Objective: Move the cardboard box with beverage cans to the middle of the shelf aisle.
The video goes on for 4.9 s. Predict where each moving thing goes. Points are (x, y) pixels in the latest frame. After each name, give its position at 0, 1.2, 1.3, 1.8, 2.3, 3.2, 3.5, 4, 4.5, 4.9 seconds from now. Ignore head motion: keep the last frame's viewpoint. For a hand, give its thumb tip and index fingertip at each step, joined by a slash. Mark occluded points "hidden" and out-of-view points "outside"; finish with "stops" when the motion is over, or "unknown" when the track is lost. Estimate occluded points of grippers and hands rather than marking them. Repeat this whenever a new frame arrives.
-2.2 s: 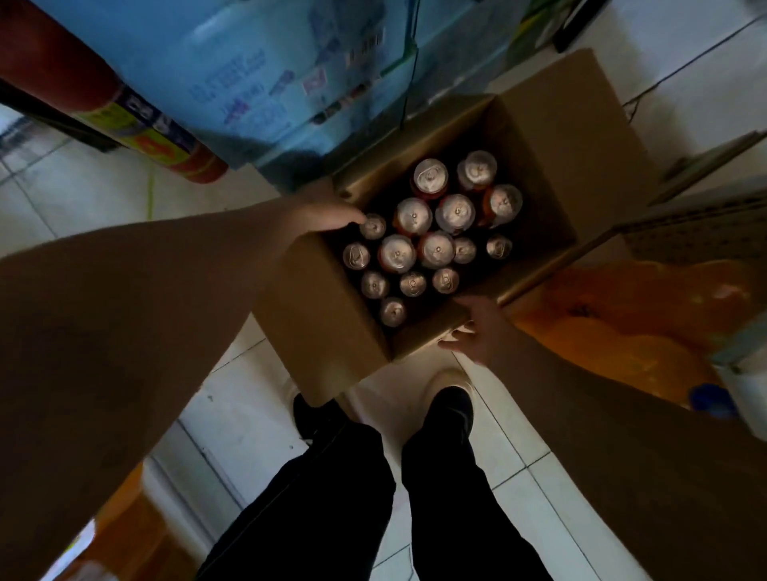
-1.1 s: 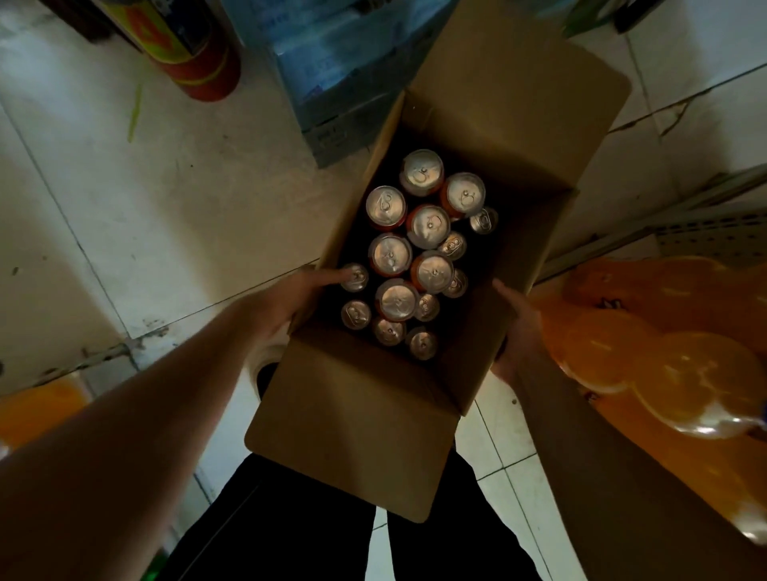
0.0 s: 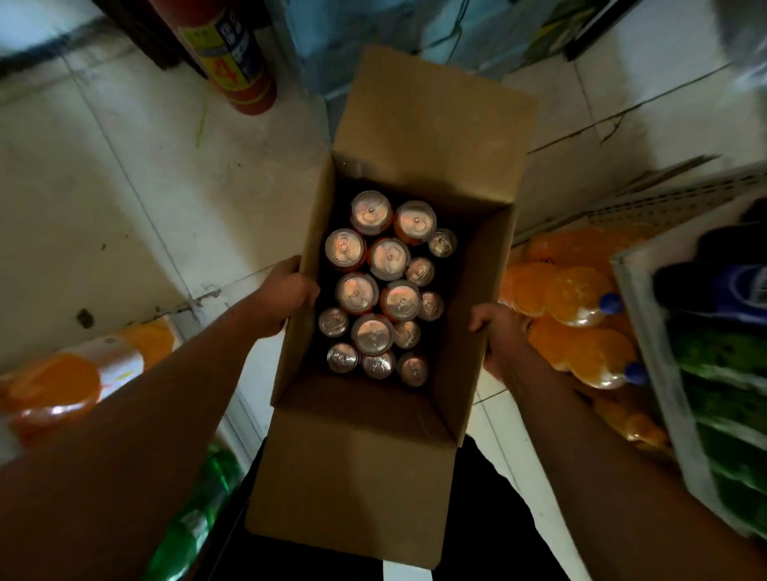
open cardboard box: (395, 300) outside outside outside outside outside outside outside outside outside
left hand: (311, 303)/(328, 276) outside outside outside outside outside outside outside outside outside
right hand: (469, 332)/(462, 320) outside outside outside outside outside outside outside outside outside

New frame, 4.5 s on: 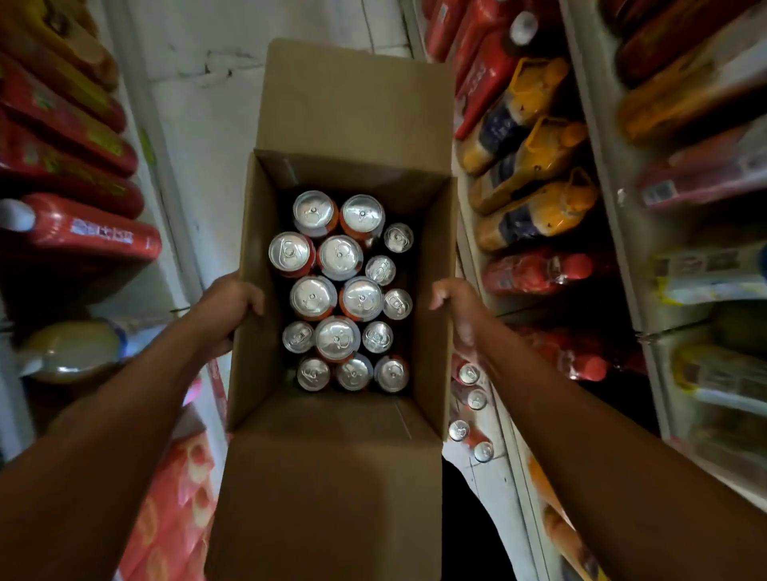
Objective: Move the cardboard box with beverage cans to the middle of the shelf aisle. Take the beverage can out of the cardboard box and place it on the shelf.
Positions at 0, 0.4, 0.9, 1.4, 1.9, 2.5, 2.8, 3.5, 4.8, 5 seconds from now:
open cardboard box: (345, 297) (366, 362) (380, 378) (381, 386) (379, 403) stops
orange and white beverage can: (361, 300) (361, 300) (361, 300) (361, 300) (381, 338) (383, 332) (389, 327) (546, 317) hidden hidden
left hand: (260, 315)/(265, 306) (305, 382)/(307, 361) (325, 392)/(321, 388) (366, 405)/(332, 373) (374, 420)/(387, 384) (381, 418)/(380, 388) (375, 410)/(381, 380) outside/(765, 501) unknown
right hand: (427, 310)/(426, 310) (424, 359)/(426, 360) (429, 368)/(434, 375) (443, 385)/(492, 356) (365, 375)/(378, 353) (368, 377)/(381, 353) (374, 374)/(386, 354) outside unknown

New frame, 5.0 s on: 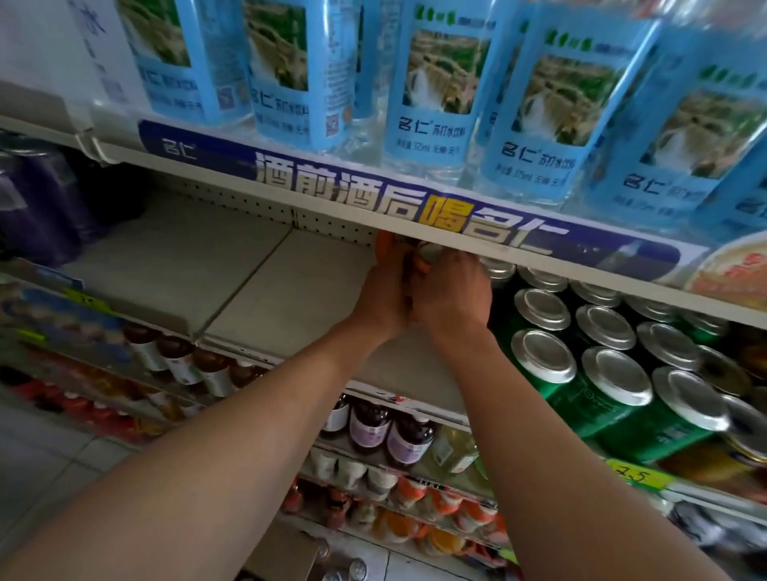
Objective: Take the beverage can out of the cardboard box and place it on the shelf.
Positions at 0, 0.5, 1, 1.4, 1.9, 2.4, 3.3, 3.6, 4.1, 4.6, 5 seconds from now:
orange and white beverage can: outside outside outside outside outside (126, 559) (412, 297) (369, 277) (385, 263) stops
left hand: (420, 261)/(415, 268) (415, 273)/(424, 262) outside outside outside outside/(129, 549) (415, 327)/(404, 306) (391, 313)/(366, 260) (389, 293)/(377, 233) (381, 289)/(367, 240) outside
right hand: (420, 268)/(431, 268) (412, 274)/(440, 241) outside outside outside (125, 535)/(131, 529) (375, 290)/(426, 275) (383, 274)/(414, 258) (436, 264)/(439, 245) (398, 273)/(417, 223) outside

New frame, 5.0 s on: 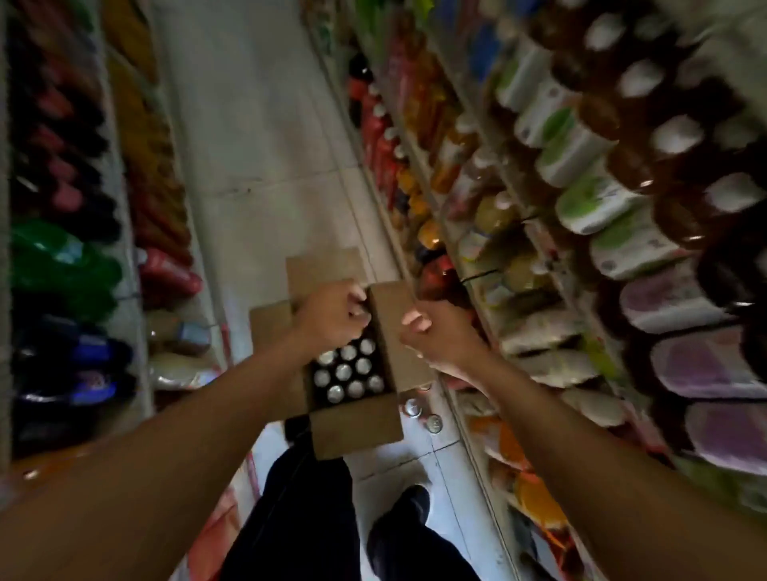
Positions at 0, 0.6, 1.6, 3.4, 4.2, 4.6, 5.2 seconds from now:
orange and white beverage can: (326, 356) (327, 353) (384, 285) outside stops
orange and white beverage can: (334, 332) (334, 332) (334, 332) (334, 332) (334, 332) (332, 334) (396, 248)
left hand: (373, 314)/(367, 305) (341, 364)/(319, 349) (381, 291)/(386, 240) unknown
right hand: (401, 339)/(405, 334) (342, 347)/(332, 326) (396, 320)/(370, 297) unknown

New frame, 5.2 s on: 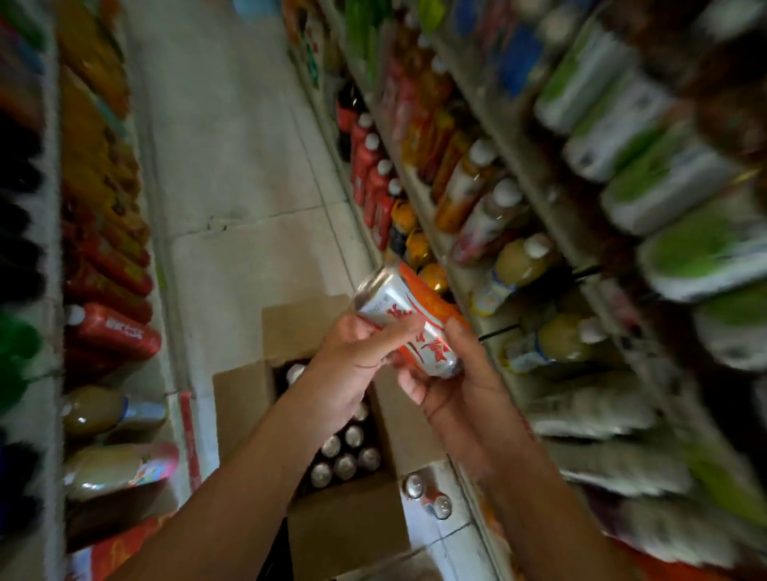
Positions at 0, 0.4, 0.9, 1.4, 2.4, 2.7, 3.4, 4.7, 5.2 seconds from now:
orange and white beverage can: (323, 367) (323, 367) (323, 367) (323, 367) (323, 367) (321, 367) (347, 356) hidden hidden

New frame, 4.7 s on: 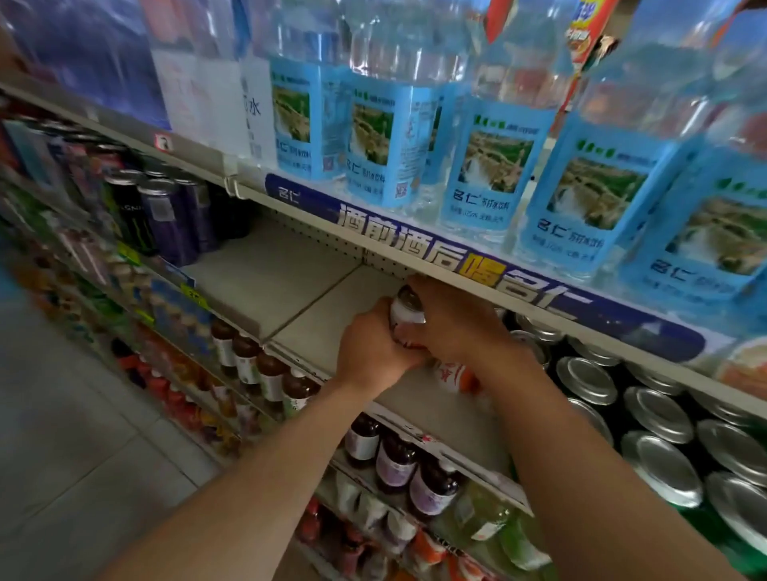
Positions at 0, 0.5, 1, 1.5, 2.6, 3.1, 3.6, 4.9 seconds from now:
orange and white beverage can: outside outside outside outside (150, 444) (365, 347) (477, 385) hidden
orange and white beverage can: (411, 317) (416, 337) (422, 327) (422, 327) (422, 327) (422, 327) (422, 327) hidden
left hand: (426, 353)/(404, 319) (414, 369)/(408, 339) (215, 453)/(209, 451) outside (180, 481)/(160, 440) (385, 368)/(395, 366) (511, 427)/(501, 393) outside
right hand: (396, 331)/(407, 301) (411, 334)/(412, 307) (199, 450)/(207, 438) outside (110, 465)/(133, 428) (332, 358)/(357, 312) (457, 396)/(477, 348) outside

